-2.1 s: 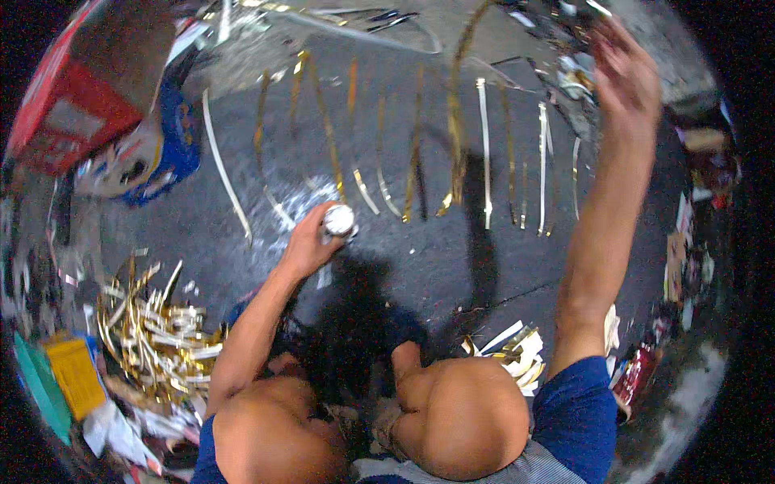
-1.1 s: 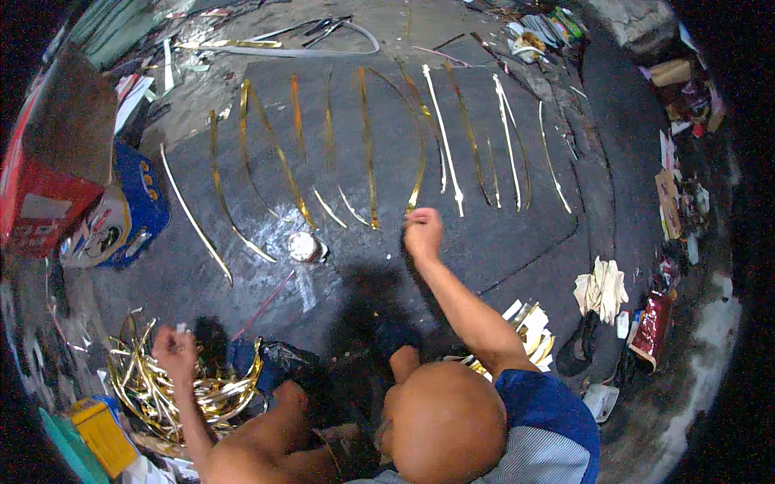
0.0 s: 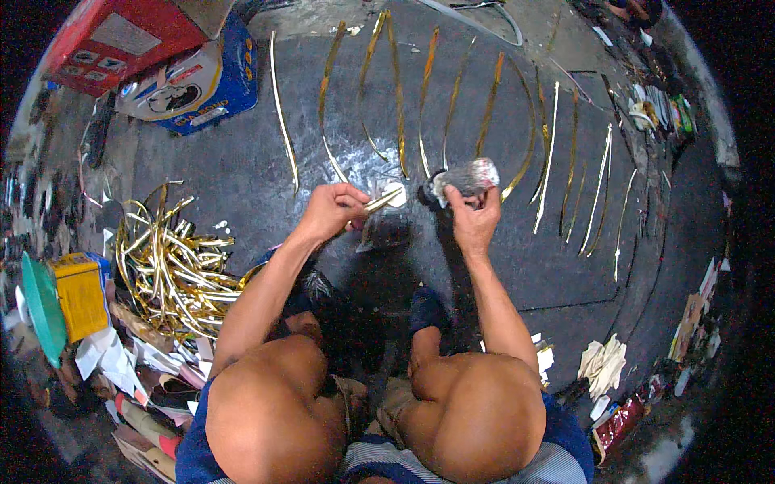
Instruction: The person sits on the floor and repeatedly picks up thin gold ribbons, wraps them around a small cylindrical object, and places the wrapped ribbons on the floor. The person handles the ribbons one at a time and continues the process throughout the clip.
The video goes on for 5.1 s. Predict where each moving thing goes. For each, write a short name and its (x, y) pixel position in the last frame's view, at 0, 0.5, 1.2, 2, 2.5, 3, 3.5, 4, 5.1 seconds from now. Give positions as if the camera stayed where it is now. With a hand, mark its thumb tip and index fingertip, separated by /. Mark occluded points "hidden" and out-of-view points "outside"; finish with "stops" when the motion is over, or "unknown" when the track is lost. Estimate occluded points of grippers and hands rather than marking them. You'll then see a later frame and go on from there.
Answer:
small glue-crusted cylindrical bottle: (466, 180) (397, 191) (390, 195) (401, 194) (401, 194) (401, 194) (401, 194) (398, 192) (435, 178)
thin gold ribbon: (344, 223) (302, 225) (364, 226) (596, 73) (591, 158) (583, 156) stops
thin gold ribbon: hidden hidden hidden hidden hidden hidden (170, 226) (188, 229) (282, 228)
left hand: (362, 214)/(370, 203) (378, 199)/(382, 174) (385, 205)/(391, 179) (278, 187)/(253, 158) (209, 240)/(204, 235) (210, 242)/(203, 236) (181, 206)/(179, 204) (216, 217)/(224, 202) (367, 200)/(370, 198)
right hand: (450, 187)/(472, 178) (391, 205)/(409, 191) (425, 177)/(440, 168) (675, 119)/(673, 115) (583, 236)/(579, 232) (484, 195)/(487, 190) (447, 195)/(448, 183) (409, 204)/(419, 164) (418, 188)/(451, 163)

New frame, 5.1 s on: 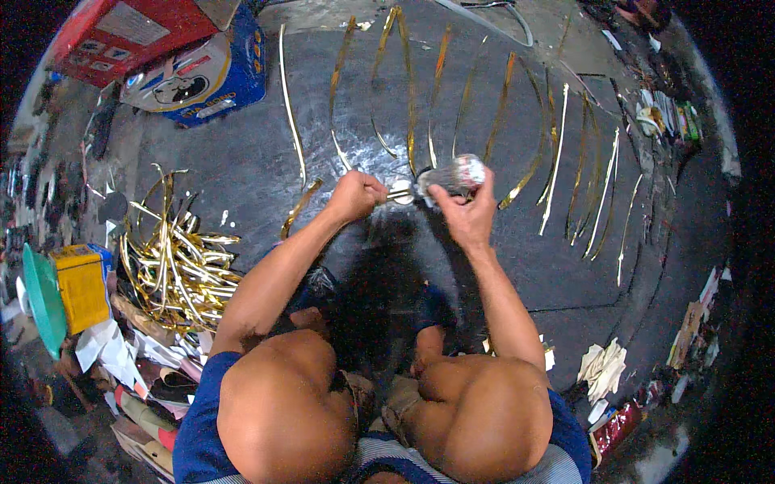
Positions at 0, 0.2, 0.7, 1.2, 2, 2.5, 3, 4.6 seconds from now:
small glue-crusted cylindrical bottle: (452, 178) (422, 186) (415, 185) (412, 184) (411, 181) (409, 186) stops
thin gold ribbon: (293, 220) (286, 227) (304, 226) (313, 224) (514, 72) (496, 44) (510, 83) (510, 83)
thin gold ribbon: hidden hidden hidden hidden hidden hidden (178, 226) (291, 213)
left hand: (380, 196)/(383, 194) (383, 192)/(385, 189) (413, 198)/(412, 169) (406, 198)/(409, 171) (414, 199)/(412, 168) (210, 210)/(204, 204) (205, 201)/(201, 197) (397, 201)/(405, 170)
right hand: (433, 187)/(467, 163) (407, 199)/(437, 169) (431, 193)/(439, 182) (436, 185)/(452, 176) unknown

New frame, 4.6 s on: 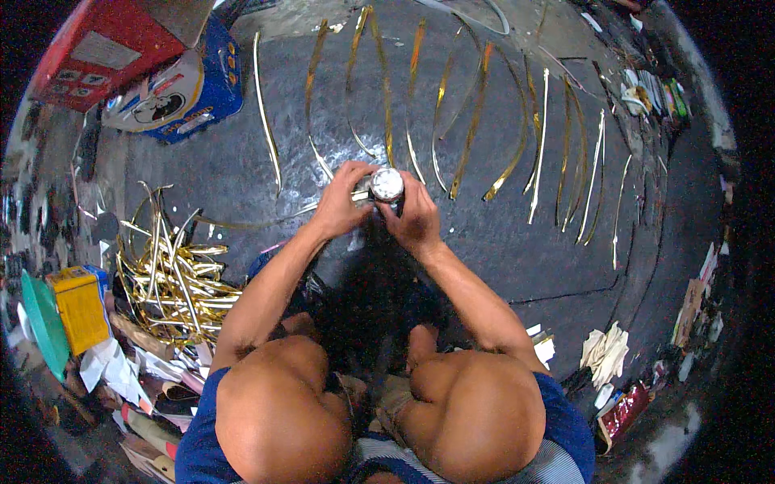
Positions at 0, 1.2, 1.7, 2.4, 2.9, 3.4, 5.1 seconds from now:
small glue-crusted cylindrical bottle: (386, 186) (395, 183) (380, 185) (390, 185) (392, 178) (429, 169) (392, 189)
thin gold ribbon: (269, 223) (525, 75) (536, 38) (486, 112) stops
thin gold ribbon: hidden hidden (157, 241) (286, 259) (323, 288) (305, 258) (493, 98)
left hand: (374, 200)/(378, 168) (384, 210)/(387, 162) (170, 237)/(160, 228) (312, 205)/(315, 200) (346, 217)/(358, 200) (362, 195)/(363, 194) (393, 198)/(394, 174)
right hand: (382, 202)/(402, 171) (691, 105)/(682, 83) (589, 114)/(589, 118) (382, 196)/(404, 167) (374, 192)/(405, 168) (413, 184)/(443, 160) (608, 28)/(611, 1)

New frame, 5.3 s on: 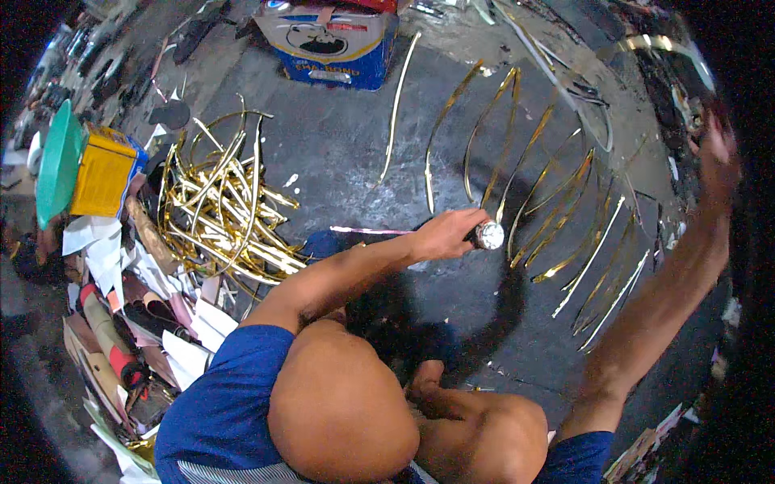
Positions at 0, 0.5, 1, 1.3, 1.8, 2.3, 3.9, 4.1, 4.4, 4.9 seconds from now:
small glue-crusted cylindrical bottle: (486, 235) (482, 232) (482, 232) (490, 233) (493, 222) (527, 238) (480, 232) (501, 232) stops
thin gold ribbon: (572, 154) (464, 19) (437, 98) stops
thin gold ribbon: hidden (245, 155) (251, 177) (348, 243) (372, 274) (342, 211) hidden (653, 125) (590, 85) (549, 168)
left hand: (476, 247)/(489, 224) (280, 130)/(270, 122) (295, 136)/(289, 122) (404, 212)/(408, 197) (425, 232)/(441, 224) (446, 222)/(442, 220) (468, 243)/(484, 219) (400, 182)/(404, 155) (231, 152)/(223, 139) (268, 151)/(266, 144)

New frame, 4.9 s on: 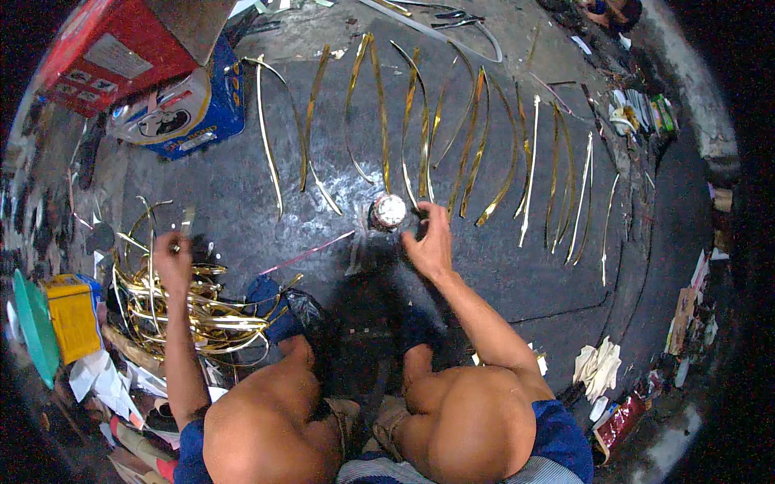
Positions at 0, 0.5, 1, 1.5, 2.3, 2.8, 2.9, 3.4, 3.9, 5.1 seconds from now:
small glue-crusted cylindrical bottle: (387, 212) (408, 199) (439, 206) (389, 212) (386, 215) (398, 214) (398, 214) (398, 214) (398, 214) (447, 204)
thin gold ribbon: (173, 269) (287, 286) (301, 281) (287, 244) (412, 210) (577, 51) (575, 84) (608, 189) (583, 194) (583, 194)
thin gold ribbon: hidden hidden hidden hidden hidden hidden hidden (167, 239) (191, 252) (295, 279)
left hand: (178, 243)/(173, 237) (339, 237)/(348, 221) (355, 242)/(364, 234) (364, 224)/(373, 198) (386, 230)/(387, 202) (361, 225)/(360, 178) (279, 189)/(260, 163) (160, 219)/(153, 210) (215, 219)/(218, 209) (357, 228)/(360, 225)
right hand: (404, 223)/(417, 204) (388, 212)/(413, 190) (420, 214)/(447, 201) (381, 229)/(402, 199) (491, 192)/(487, 186) (653, 122)/(658, 101) (672, 105)/(671, 95) (606, 237)/(600, 234) (486, 225)/(496, 215) (435, 210)/(461, 192)

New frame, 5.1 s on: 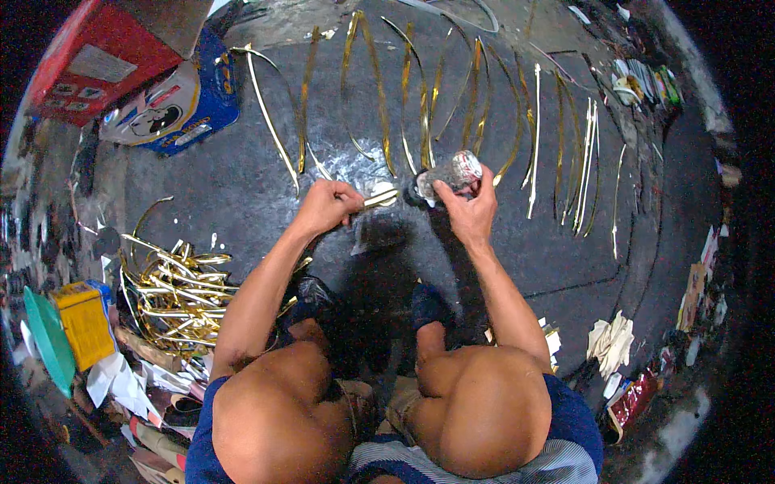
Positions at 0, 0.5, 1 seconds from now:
small glue-crusted cylindrical bottle: (449, 177) (392, 191) (386, 188)
thin gold ribbon: (300, 263) (291, 218) (286, 218)
left hand: (360, 207)/(362, 204) (379, 206)/(385, 170) (384, 205)/(384, 176)
right hand: (438, 184)/(463, 164) (385, 205)/(405, 171) (401, 190)/(412, 182)

